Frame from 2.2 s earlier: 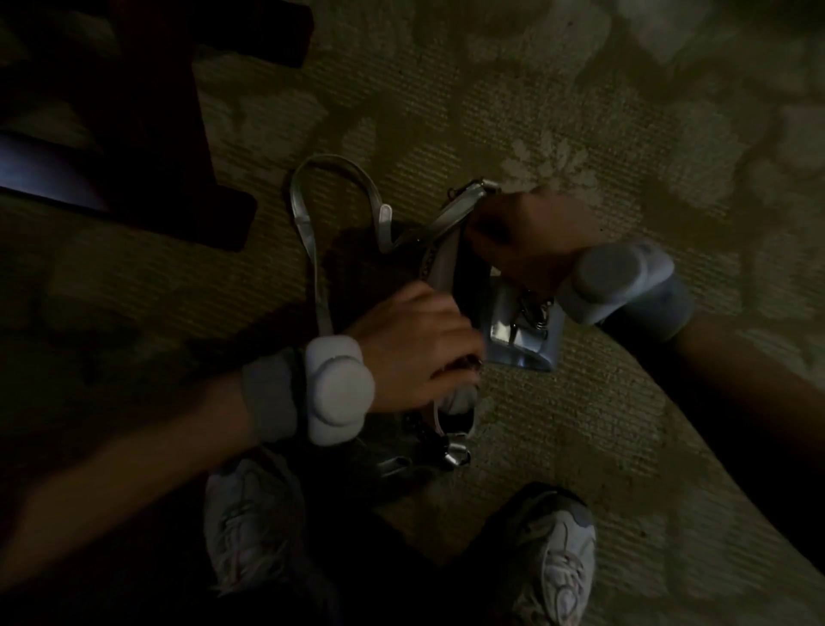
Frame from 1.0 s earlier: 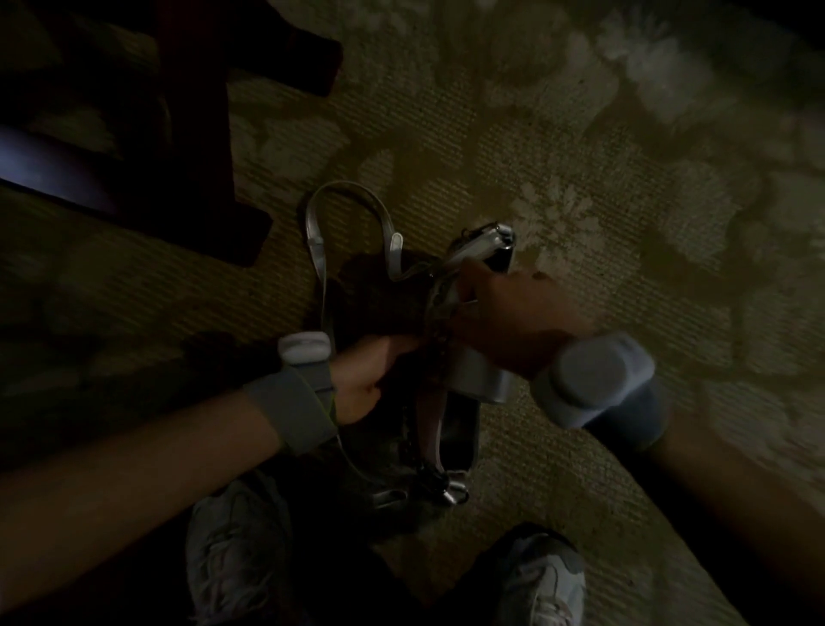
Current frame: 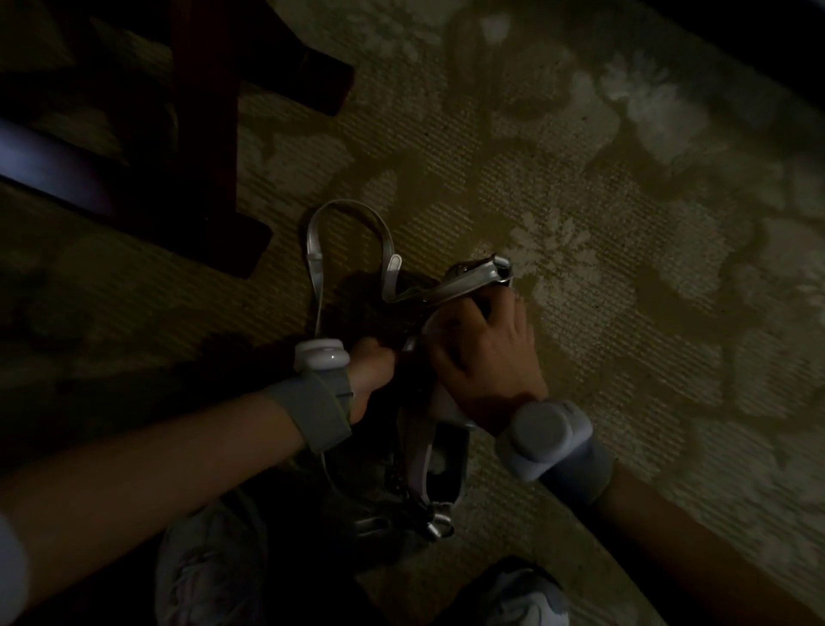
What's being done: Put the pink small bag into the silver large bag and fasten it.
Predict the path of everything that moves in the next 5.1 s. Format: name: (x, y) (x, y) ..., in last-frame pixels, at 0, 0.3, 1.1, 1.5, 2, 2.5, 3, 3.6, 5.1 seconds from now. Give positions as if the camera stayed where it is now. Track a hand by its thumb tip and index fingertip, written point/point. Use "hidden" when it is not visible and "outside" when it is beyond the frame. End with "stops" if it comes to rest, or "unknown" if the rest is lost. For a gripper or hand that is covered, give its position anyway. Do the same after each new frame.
silver large handbag with strap: (441, 398) (449, 384) (452, 384) (447, 382) stops
left hand: (406, 346)/(394, 345) (393, 353)/(386, 350) (416, 370)/(425, 357) (374, 402)/(394, 355) (372, 387)/(376, 370) (403, 356)/(415, 350) (406, 367)/(425, 361) (413, 372)/(422, 342) (415, 378)/(414, 345)
right hand: (429, 339)/(445, 324) (423, 402)/(435, 331) (435, 407)/(435, 331) (428, 405)/(432, 329) (419, 406)/(432, 324) (416, 404)/(428, 321) (421, 401)/(427, 322) (414, 397)/(424, 324) (439, 349)/(485, 284)

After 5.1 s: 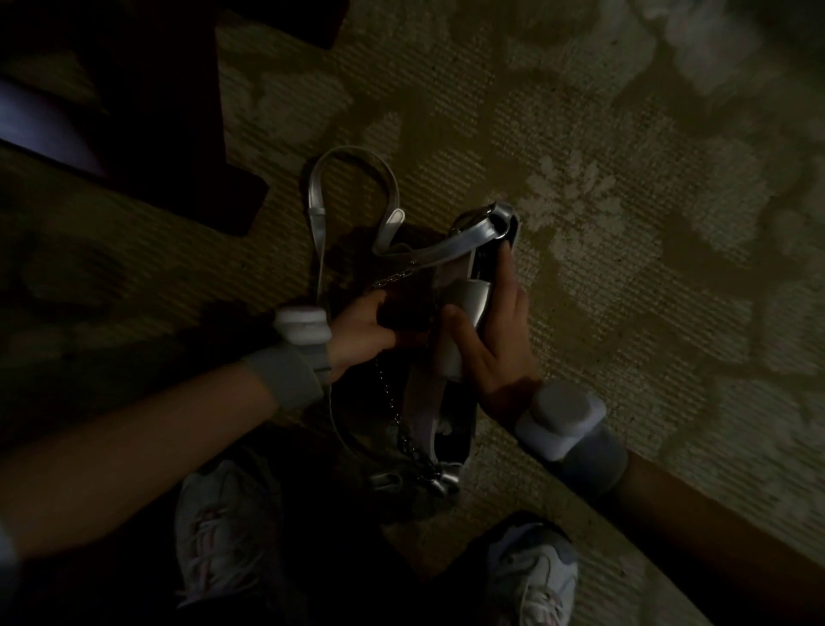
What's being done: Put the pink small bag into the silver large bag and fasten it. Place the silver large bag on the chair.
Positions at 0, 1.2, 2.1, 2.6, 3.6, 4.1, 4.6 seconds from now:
silver large handbag with strap: (454, 338) (459, 338) (447, 304) (447, 91) hidden hidden hidden
left hand: (424, 338)/(422, 304) (454, 442)/(437, 325) (315, 260)/(315, 249) outside unknown
right hand: (448, 307)/(498, 235) (475, 249)/(481, 194) (585, 258)/(568, 257) outside unknown

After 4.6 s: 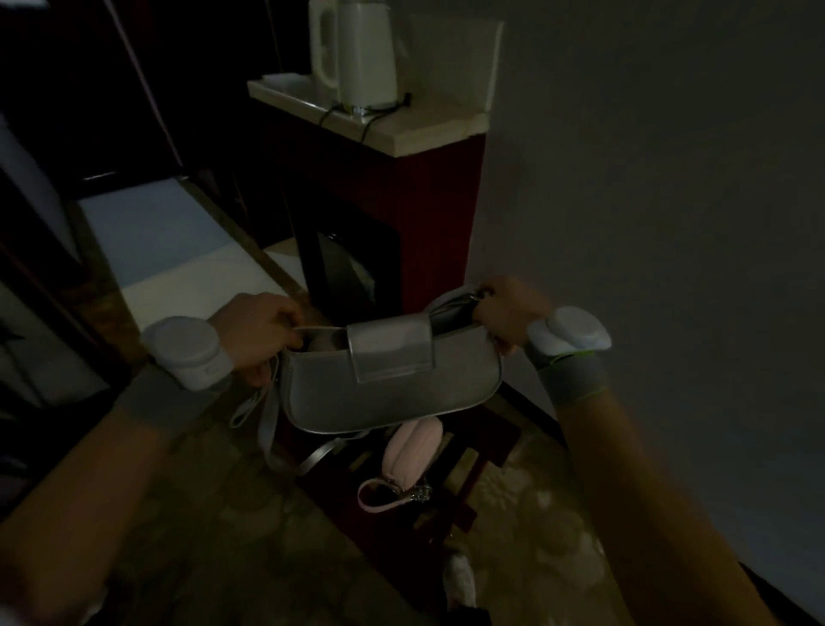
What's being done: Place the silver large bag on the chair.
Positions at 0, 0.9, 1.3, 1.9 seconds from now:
silver large handbag with strap: (389, 372) (376, 337) (365, 363) (362, 398)
left hand: (304, 338)/(304, 337) (326, 349)/(319, 346) (325, 380)/(322, 383) (325, 417)/(322, 420)
right hand: (481, 302)/(472, 307) (403, 297)/(395, 300) (394, 335)/(388, 334) (388, 370)/(387, 367)

